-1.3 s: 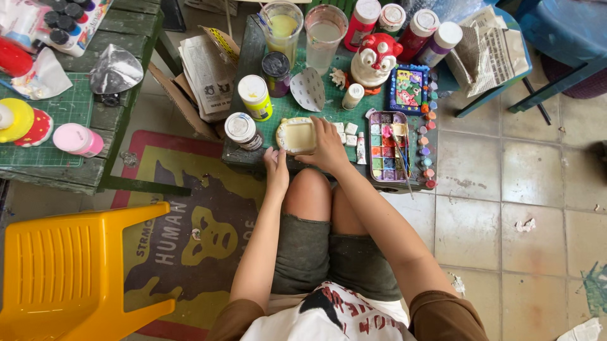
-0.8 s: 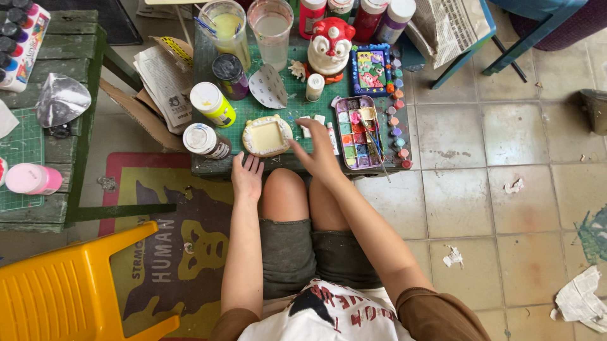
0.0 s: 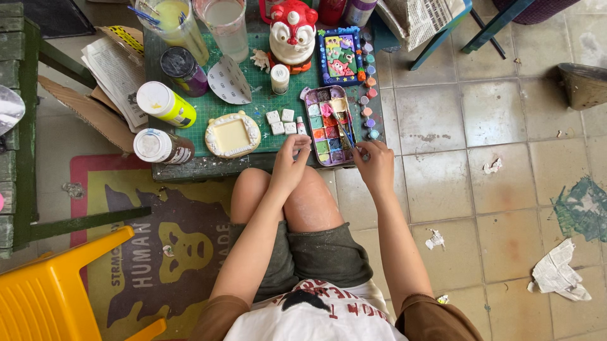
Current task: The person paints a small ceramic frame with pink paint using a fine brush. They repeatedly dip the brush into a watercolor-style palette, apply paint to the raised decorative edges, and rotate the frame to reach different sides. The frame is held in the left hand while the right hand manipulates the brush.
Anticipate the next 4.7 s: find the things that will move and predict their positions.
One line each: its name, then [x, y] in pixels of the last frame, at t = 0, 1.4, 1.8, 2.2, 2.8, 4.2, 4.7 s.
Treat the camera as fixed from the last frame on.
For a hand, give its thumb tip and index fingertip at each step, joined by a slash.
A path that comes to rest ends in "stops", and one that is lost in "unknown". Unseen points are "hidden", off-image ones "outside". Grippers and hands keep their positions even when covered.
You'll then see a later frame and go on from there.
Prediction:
cream ceramic frame with ears and white trim: [232, 135] [232, 135] [232, 135] [232, 135] [232, 135] [228, 136] [229, 169]
blue-handled fine paintbrush with pink tip: [344, 133] [345, 128] [349, 128] [356, 134] [357, 132] [252, 100] [282, 129]
left hand: [310, 145]/[308, 137] [314, 151]/[311, 145] [315, 151]/[312, 145] [312, 152]/[310, 147] [307, 153]/[306, 146] [191, 137]/[196, 132] [183, 196]/[187, 167]
right hand: [356, 150]/[358, 145] [355, 143]/[357, 142] [356, 140]/[358, 141] [364, 147]/[366, 141] [376, 150]/[371, 151] [267, 114]/[252, 103] [300, 167]/[291, 161]

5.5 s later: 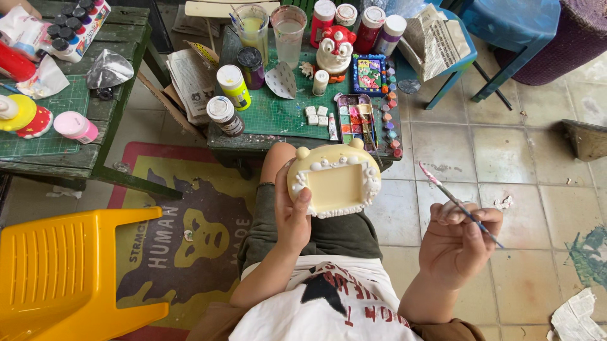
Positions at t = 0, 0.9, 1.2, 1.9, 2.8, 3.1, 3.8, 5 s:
cream ceramic frame with ears and white trim: [334, 182] [325, 187] [326, 193] [327, 194] [324, 194] stops
blue-handled fine paintbrush with pink tip: [462, 206] [453, 236] [434, 231] [422, 221] [418, 219] [421, 218] [424, 218] [426, 219]
left hand: [306, 190]/[297, 160] [292, 200]/[282, 166] [294, 209]/[282, 174] [294, 209]/[283, 175] [293, 209]/[280, 174] stops
right hand: [476, 227]/[473, 224] [472, 254]/[480, 248] [450, 246]/[458, 237] [437, 230]/[442, 223] [433, 228]/[439, 222] [436, 228]/[443, 222] stops

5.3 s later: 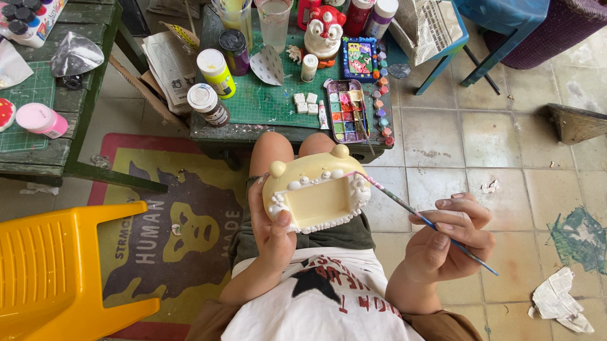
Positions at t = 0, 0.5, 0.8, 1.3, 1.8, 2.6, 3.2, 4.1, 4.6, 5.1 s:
cream ceramic frame with ears and white trim: [317, 194] [316, 194] [317, 195] [316, 195] [315, 195] [311, 192] [315, 191] [330, 100] [331, 60] [306, 81]
blue-handled fine paintbrush with pink tip: [427, 223] [427, 225] [428, 224] [420, 225] [424, 224] [457, 231] [454, 183] [382, 140] [439, 131] [405, 119]
left hand: [283, 214]/[271, 176] [283, 213]/[270, 176] [283, 213]/[271, 176] [283, 215]/[271, 176] [282, 214]/[271, 177] [273, 205]/[266, 167] [281, 170]/[289, 150] [303, 152]/[297, 100] [332, 108]/[309, 72] [316, 109]/[285, 82]
right hand: [442, 234]/[449, 227] [444, 236]/[450, 229] [444, 236]/[449, 228] [435, 236]/[442, 229] [440, 235]/[446, 228] [479, 247]/[486, 239] [482, 201]/[468, 192] [356, 140]/[371, 147] [436, 138]/[417, 135] [414, 127]/[414, 114]

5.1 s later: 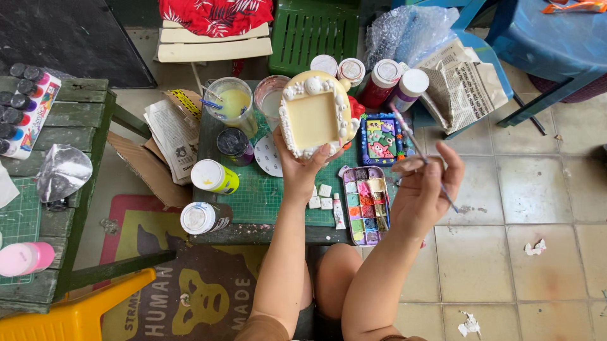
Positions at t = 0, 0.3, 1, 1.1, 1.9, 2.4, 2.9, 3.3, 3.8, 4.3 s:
cream ceramic frame with ears and white trim: [316, 117] [308, 116] [303, 127] stops
blue-handled fine paintbrush with pink tip: [425, 159] [411, 159] [413, 196] [418, 203] [417, 203] [411, 206] stops
left hand: [327, 147]/[294, 117] [321, 144]/[288, 119] [316, 159]/[279, 132] [317, 164]/[277, 135] [324, 166]/[278, 136] stops
right hand: [435, 169]/[435, 154] [420, 167]/[418, 157] [418, 193]/[416, 189] [425, 201]/[419, 195] [413, 202]/[420, 199] [403, 201]/[411, 201] stops

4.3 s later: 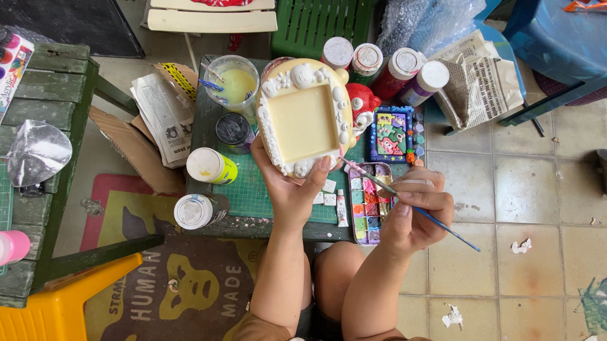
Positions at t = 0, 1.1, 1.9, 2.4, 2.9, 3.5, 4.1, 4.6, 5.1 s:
cream ceramic frame with ears and white trim: [304, 120] [306, 120] [294, 113] [259, 183] [268, 160] [264, 165] [266, 178] stops
blue-handled fine paintbrush with pink tip: [409, 204] [410, 204] [424, 180] [463, 130] [412, 159] [379, 184] [326, 155] [327, 167] [331, 165]
pale-handled paintbrush with cream tip: hidden hidden hidden [384, 201] [384, 201] [384, 201] [379, 206] [379, 192] [416, 188]
left hand: [325, 161]/[277, 127] [326, 163]/[276, 128] [305, 149]/[267, 114] [261, 192]/[244, 172] [272, 165]/[253, 157] [277, 182]/[256, 167] [332, 162]/[340, 174] [332, 172]/[341, 183] [331, 170]/[332, 177]
right hand: [404, 197]/[410, 197] [405, 198]/[413, 198] [430, 184]/[432, 184] [477, 161]/[469, 157] [416, 187]/[416, 173] [391, 205]/[389, 199] [367, 210]/[380, 203] [387, 213]/[383, 217] [422, 220]/[421, 217]

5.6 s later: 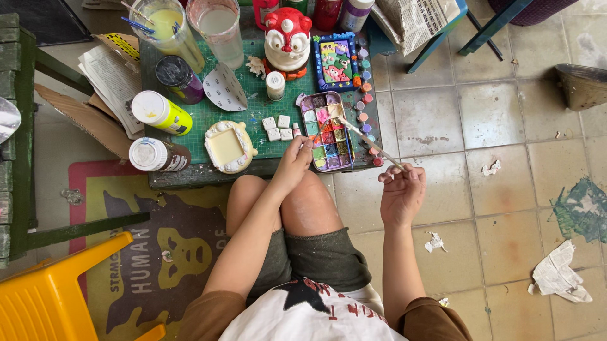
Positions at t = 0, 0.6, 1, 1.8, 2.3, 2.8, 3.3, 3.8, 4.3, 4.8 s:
blue-handled fine paintbrush with pink tip: [307, 141] [301, 131] [285, 124] [292, 123] [292, 123] [290, 123] [288, 125] [261, 113] [243, 131] [246, 137]
pale-handled paintbrush with cream tip: [373, 144] [369, 138] [371, 148] [362, 140] [361, 126] [346, 99] [342, 93] [349, 90] stops
left hand: [310, 142]/[314, 149] [303, 139]/[305, 140] [282, 130]/[290, 135] [289, 128]/[298, 133] [290, 128]/[298, 134] [287, 128]/[294, 134] [286, 131]/[293, 137] [266, 126]/[275, 127] [249, 135]/[259, 134] [254, 142]/[266, 141]
right hand: [413, 173]/[407, 168] [402, 170]/[398, 161] [405, 177]/[398, 173] [371, 156]/[371, 145] [375, 137]/[373, 129] [382, 91]/[374, 94] [361, 80]/[377, 79] [370, 72]/[380, 68] [289, 89]/[286, 78] [282, 70]/[287, 71]

